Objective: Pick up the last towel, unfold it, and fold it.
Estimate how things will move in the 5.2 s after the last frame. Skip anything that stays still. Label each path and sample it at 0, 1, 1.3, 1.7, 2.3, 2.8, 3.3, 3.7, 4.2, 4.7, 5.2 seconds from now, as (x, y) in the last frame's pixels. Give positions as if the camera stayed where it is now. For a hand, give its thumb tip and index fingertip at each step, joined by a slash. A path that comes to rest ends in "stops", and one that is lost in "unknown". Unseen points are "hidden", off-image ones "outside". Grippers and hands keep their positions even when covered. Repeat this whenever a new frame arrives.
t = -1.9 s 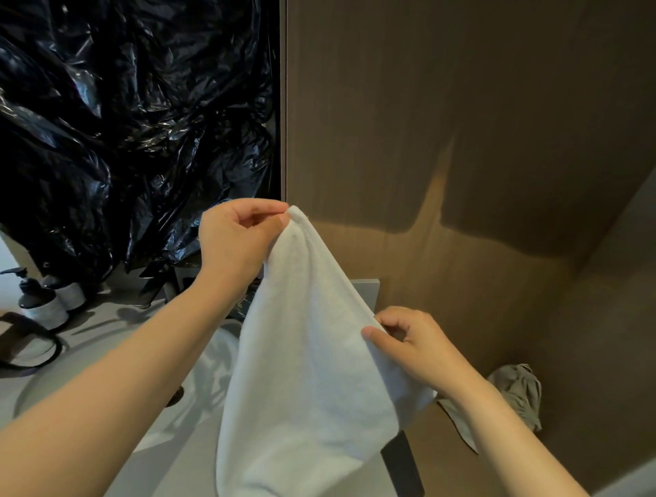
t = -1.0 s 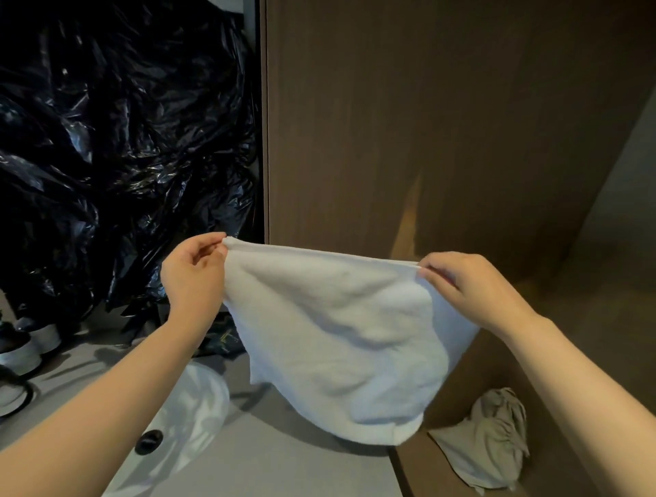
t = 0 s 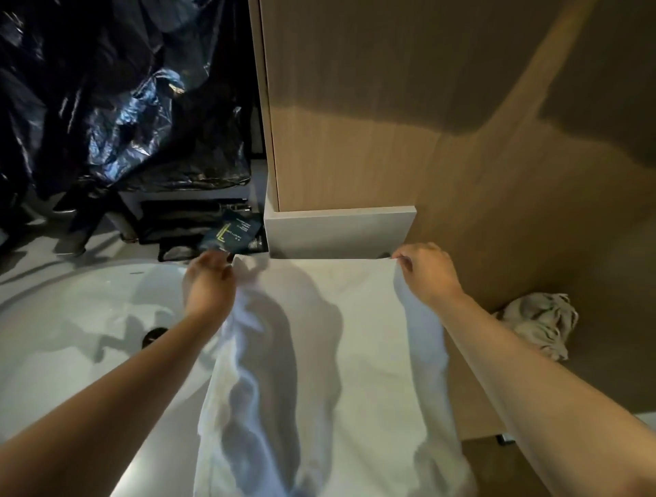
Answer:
white hand towel: (330, 384) (336, 365) (340, 367) (344, 374) (338, 388) (331, 389) (332, 390) (331, 392) (324, 401) (328, 393) (337, 402)
left hand: (225, 268)/(226, 262) (423, 416)/(414, 380) (417, 412)/(412, 381) (419, 401)/(409, 371) (221, 485)/(211, 467) (234, 441)/(231, 433) (239, 442)/(241, 417) (235, 437)/(230, 443) (240, 494)/(241, 449) (309, 465)/(314, 431) (365, 389)/(361, 378)
right hand: (405, 255)/(393, 255) (456, 476)/(457, 434) (466, 469)/(460, 434) outside (350, 467)/(346, 433) (304, 469)/(308, 421) (304, 462)/(307, 421) (307, 458)/(306, 424) (362, 463)/(353, 433) (451, 475)/(454, 471) (480, 369)/(471, 362)

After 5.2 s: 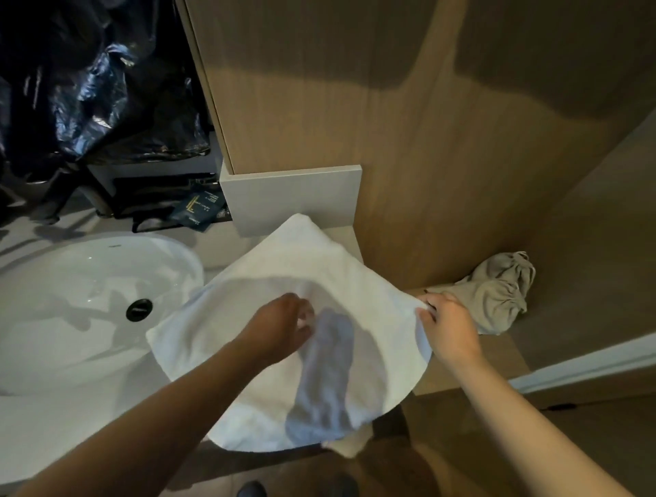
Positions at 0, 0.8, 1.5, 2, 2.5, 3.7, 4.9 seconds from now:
white hand towel: (292, 338) (323, 317) (270, 270) (273, 271) (275, 276) (276, 284) (292, 342)
left hand: (312, 323)/(312, 316) (333, 240)/(331, 224) (213, 185)/(215, 187) (222, 244)/(217, 252) (231, 306)/(233, 301) (236, 332)/(227, 309) (242, 333)/(233, 357)
right hand: (421, 305)/(415, 301) (415, 236)/(415, 234) (349, 182)/(351, 183) (360, 228)/(352, 223) (363, 257)/(355, 250) (355, 294)/(359, 283) (319, 314)/(329, 295)

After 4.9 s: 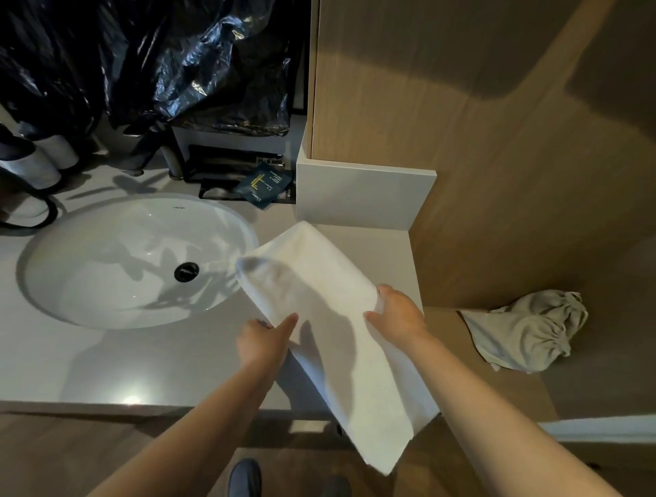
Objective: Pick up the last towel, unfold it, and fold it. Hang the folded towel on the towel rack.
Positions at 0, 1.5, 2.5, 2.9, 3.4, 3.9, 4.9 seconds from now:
white hand towel: (336, 333) outside hidden hidden hidden hidden hidden
left hand: (292, 314)/(278, 335) outside unknown
right hand: (366, 312)/(377, 295) outside unknown

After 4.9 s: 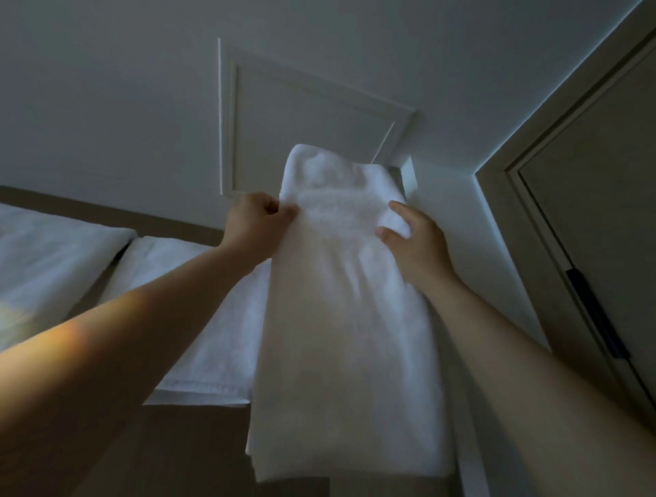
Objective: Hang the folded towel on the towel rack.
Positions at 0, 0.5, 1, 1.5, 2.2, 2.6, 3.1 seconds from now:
white hand towel: (348, 323) (348, 298) (338, 325) (337, 320) (340, 291) (335, 309) (336, 319)
left hand: (292, 202)/(284, 224) (297, 197)/(290, 212) (292, 224)/(278, 230) (293, 247)/(272, 266) (303, 241)/(296, 227) (307, 271)/(295, 241) (306, 351)/(285, 277)
right hand: (378, 229)/(390, 203) (369, 214)/(378, 196) (345, 238)/(353, 262) (372, 270)/(372, 261) (399, 262)/(391, 249) (374, 292)/(379, 282) (391, 362)/(386, 341)

